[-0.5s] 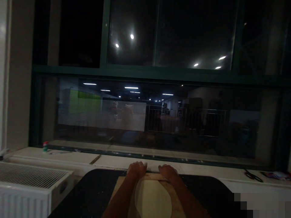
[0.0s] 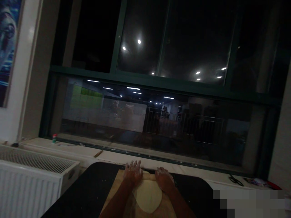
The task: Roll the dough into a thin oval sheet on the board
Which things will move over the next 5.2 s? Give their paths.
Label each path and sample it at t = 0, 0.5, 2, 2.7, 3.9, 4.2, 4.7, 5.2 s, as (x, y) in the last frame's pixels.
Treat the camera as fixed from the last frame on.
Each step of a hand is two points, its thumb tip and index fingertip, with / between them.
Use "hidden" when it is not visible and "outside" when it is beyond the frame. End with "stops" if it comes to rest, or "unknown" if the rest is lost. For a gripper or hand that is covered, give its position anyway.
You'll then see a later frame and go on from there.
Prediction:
wooden rolling pin: (148, 176) (148, 184) (148, 192) (147, 207) (151, 185) (150, 190) (149, 206) (150, 209)
left hand: (139, 170)/(141, 162) (134, 185)/(139, 174) (137, 177)/(136, 168) (130, 210)/(136, 200) (141, 175)/(143, 165) (139, 181)/(142, 172) (136, 204)/(142, 190) (132, 212)/(140, 200)

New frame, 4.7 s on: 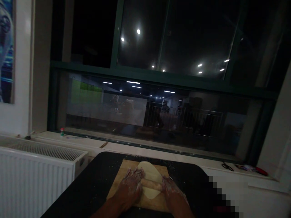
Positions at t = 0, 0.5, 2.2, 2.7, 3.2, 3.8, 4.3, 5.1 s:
wooden rolling pin: (151, 185) (151, 187) (153, 195) (152, 176) (153, 173) (153, 187) (154, 174) (154, 185)
left hand: (139, 183)/(145, 173) (137, 189)/(143, 180) (137, 202)/(145, 189) (143, 167)/(145, 167) (143, 166)/(143, 161) (141, 184)/(147, 175) (146, 165)/(147, 164) (140, 186)/(146, 178)

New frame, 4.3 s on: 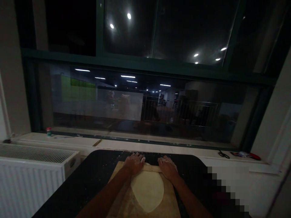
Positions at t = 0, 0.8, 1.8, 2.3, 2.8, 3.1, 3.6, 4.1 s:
wooden rolling pin: (151, 168) (151, 181) (154, 167) (152, 162) (153, 174) (152, 186) (150, 162) (148, 158)
left hand: (142, 160)/(144, 159) (136, 184)/(142, 174) (146, 161)/(147, 154) (145, 153)/(144, 153) (142, 171)/(146, 162) (137, 193)/(144, 178) unknown
right hand: (160, 161)/(158, 162) (167, 191)/(162, 179) unknown

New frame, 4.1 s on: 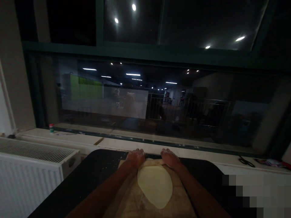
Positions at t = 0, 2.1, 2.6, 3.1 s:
wooden rolling pin: (154, 162) (158, 179) (155, 194) (181, 156)
right hand: (162, 157)/(161, 156) (173, 185)/(168, 176) (172, 201)/(167, 193) (183, 164)/(178, 160)

